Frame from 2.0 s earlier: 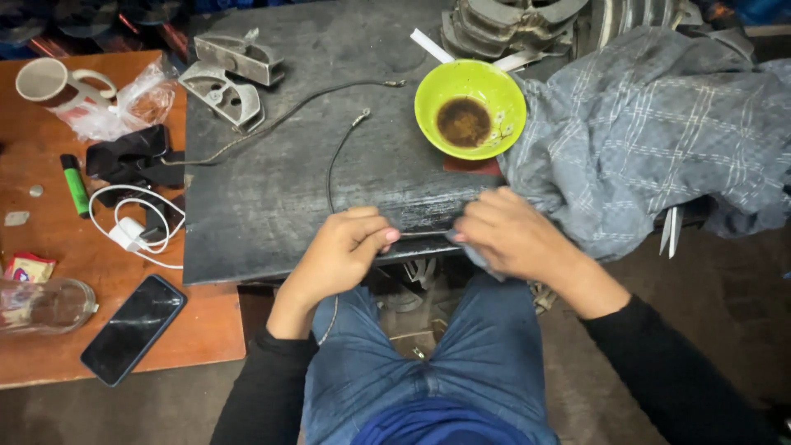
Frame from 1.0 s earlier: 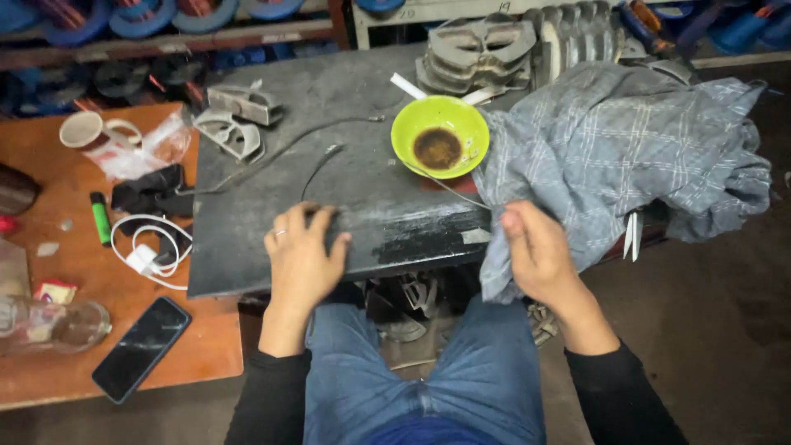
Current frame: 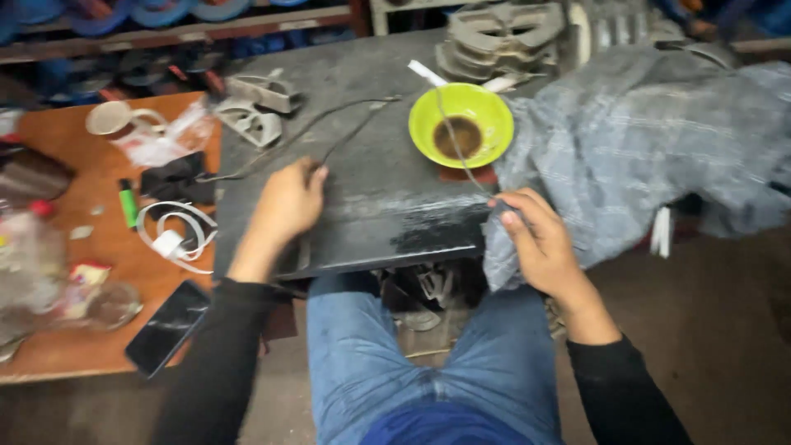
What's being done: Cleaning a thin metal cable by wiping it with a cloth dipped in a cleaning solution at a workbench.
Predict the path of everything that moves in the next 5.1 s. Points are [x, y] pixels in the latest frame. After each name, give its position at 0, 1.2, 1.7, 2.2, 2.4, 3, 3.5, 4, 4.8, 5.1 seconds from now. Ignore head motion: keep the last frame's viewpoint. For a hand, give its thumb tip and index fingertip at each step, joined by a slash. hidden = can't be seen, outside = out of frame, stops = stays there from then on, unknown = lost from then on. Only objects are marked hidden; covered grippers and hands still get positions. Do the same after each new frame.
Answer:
grey plaid cloth: [624, 142] [646, 141] [647, 140] [639, 138] [641, 138] [633, 138] [633, 139] [628, 145] [623, 147] [629, 146]
thin metal cable with ring terminals: [476, 183] [461, 196] [454, 201] [385, 206] [447, 222] [457, 229] [474, 231] [483, 245] [478, 239] [471, 247]
left hand: [322, 171]/[318, 168] [368, 208]/[361, 192] [441, 192]/[460, 193] [375, 188]/[389, 194] [432, 241]/[447, 246] [454, 249]/[464, 258] [463, 264]/[467, 273] [469, 272]/[473, 290] [466, 273]/[474, 267] [462, 282]/[457, 293]
right hand: [508, 209]/[491, 202] [492, 219]/[481, 206] [497, 224]/[486, 213] [504, 233]/[496, 223] [486, 235]/[500, 218] [489, 242]/[484, 232] [473, 242]/[465, 237] [484, 244]/[470, 246] [477, 237]/[463, 239] [473, 236]/[458, 240]

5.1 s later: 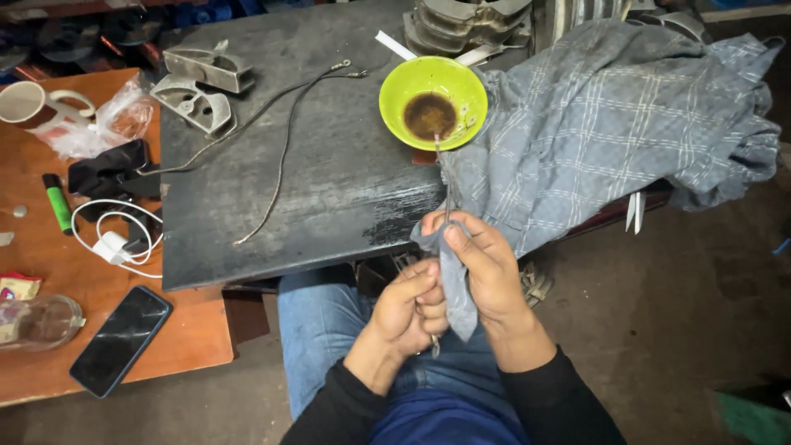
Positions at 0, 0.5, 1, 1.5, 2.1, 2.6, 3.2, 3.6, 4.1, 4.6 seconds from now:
thin metal cable with ring terminals: [445, 235] [443, 235] [447, 235] [447, 237] [446, 228] [457, 221] [455, 234] stops
left hand: [437, 271]/[433, 283] [440, 278]/[438, 281] [440, 270]/[446, 276] [435, 267]/[435, 283] [433, 261]/[438, 254] [439, 264]/[445, 257] [445, 269]/[458, 273] [440, 273]/[450, 275] [435, 270]/[443, 279] [443, 277]/[457, 286]
right hand: [447, 225]/[431, 230] [444, 226]/[430, 232] [448, 220]/[436, 225] [452, 215]/[438, 219] [455, 203]/[443, 205] [464, 199]/[453, 203] [464, 206]/[447, 209] stops

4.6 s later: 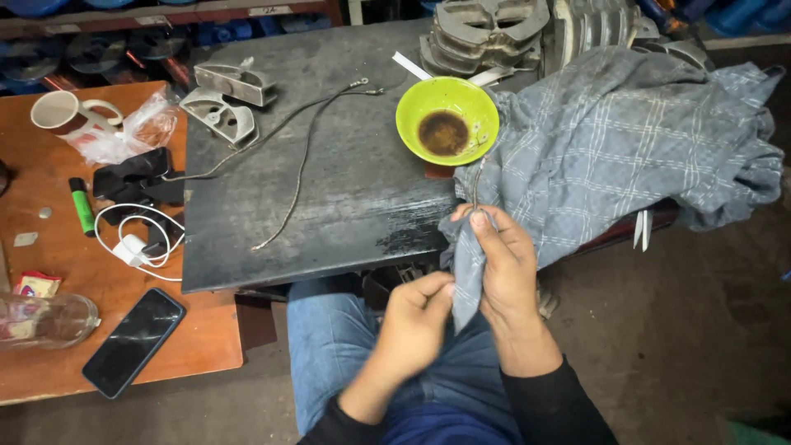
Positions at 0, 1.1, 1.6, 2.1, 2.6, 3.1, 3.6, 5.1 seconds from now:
thin metal cable with ring terminals: [463, 245] [459, 236] [457, 261] [446, 262] [446, 266] [438, 269] [443, 272] [469, 279]
left hand: [455, 286]/[469, 294] [428, 269]/[439, 261] [444, 291]/[445, 312] [437, 282]/[444, 296] [441, 280]/[448, 296] [434, 289]/[434, 306] [441, 286]/[444, 305] [464, 300]/[464, 321]
right hand: [475, 214]/[460, 218] [473, 201]/[461, 205] [473, 211]/[455, 215] [471, 196]/[459, 198] [460, 195]/[451, 196] [453, 196]/[442, 200] [454, 194]/[443, 199] [492, 192]/[473, 198]

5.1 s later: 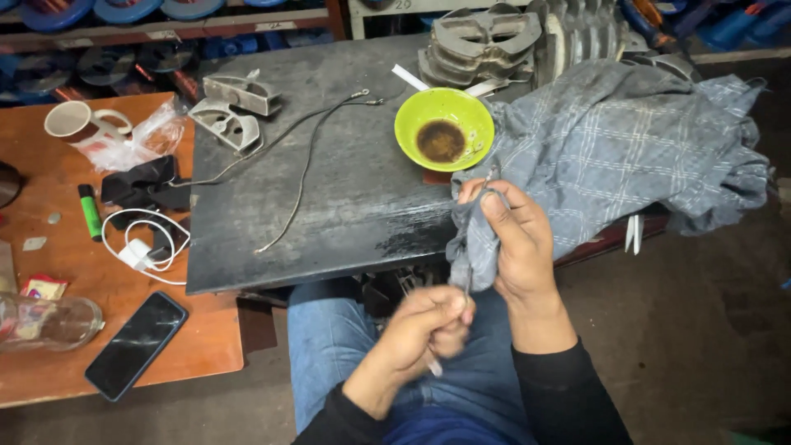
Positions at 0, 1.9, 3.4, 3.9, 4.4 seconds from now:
thin metal cable with ring terminals: [468, 282] [434, 284] [455, 274] [398, 262] [380, 264]
left hand: [463, 302]/[464, 323] [445, 328]/[423, 333] [440, 299]/[445, 315] [393, 275]/[396, 278] [375, 275]/[374, 288]
right hand: [489, 197]/[472, 203] [480, 197]/[458, 200] [489, 178]/[475, 183] [578, 151]/[573, 164] [590, 121]/[615, 95]

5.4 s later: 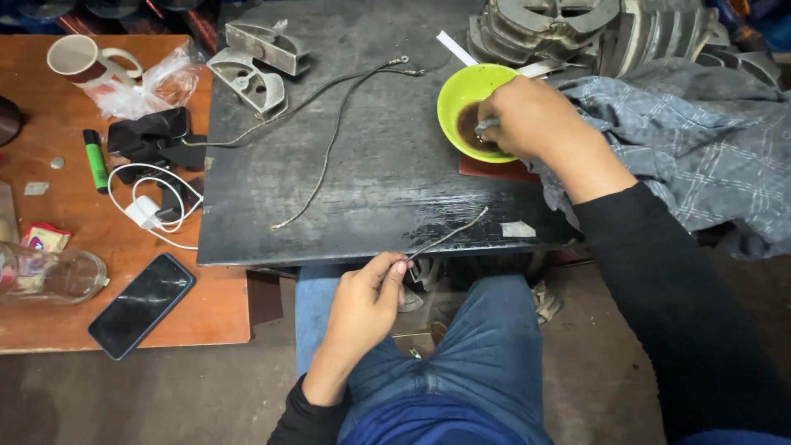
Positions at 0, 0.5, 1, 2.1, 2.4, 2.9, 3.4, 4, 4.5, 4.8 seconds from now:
grey plaid cloth: [680, 148] [682, 145] [683, 150] [649, 155] [642, 153] [665, 156] [658, 157] [660, 161] [654, 161] [662, 161]
thin metal cable with ring terminals: [414, 256] [412, 255] [414, 256] [420, 216] [418, 216] [423, 218] [422, 216] [417, 217] [413, 214] [425, 216]
left hand: [401, 266]/[410, 269] [402, 261]/[413, 271] [401, 259]/[413, 270] [405, 224]/[404, 221] [407, 222]/[407, 223] [405, 222]/[405, 218] stops
right hand: [492, 132]/[485, 125] [497, 121]/[477, 102] [500, 122]/[487, 113] [463, 214]/[462, 209] [436, 216]/[438, 215] [490, 217]/[490, 215] [455, 215]/[455, 215] [433, 214]/[442, 218] [424, 213]/[425, 211] [477, 208]/[482, 198]

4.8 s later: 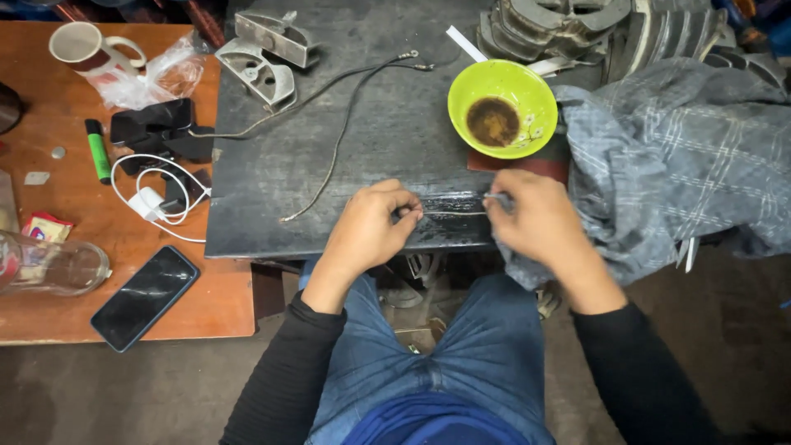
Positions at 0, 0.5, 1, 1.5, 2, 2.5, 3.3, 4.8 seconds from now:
grey plaid cloth: [674, 161] [671, 156] [669, 158] [664, 158] [666, 162] [668, 161] [660, 171] [642, 168]
thin metal cable with ring terminals: [435, 213] [434, 214] [435, 214] [432, 215] [425, 216] [427, 214] [396, 220] [400, 222]
left hand: [416, 217]/[420, 212] [415, 217]/[418, 213] [416, 217]/[418, 211] [416, 216]/[418, 212] [404, 224]/[405, 216] [392, 223]/[393, 221] [379, 224]/[383, 221] [386, 222]/[388, 218]
right hand: [487, 206]/[492, 196] [464, 223]/[471, 220] [475, 224]/[480, 226] [461, 232]/[464, 233] [449, 224]/[453, 228] [460, 222]/[460, 224] [411, 225]/[413, 226] [413, 223]/[415, 225]

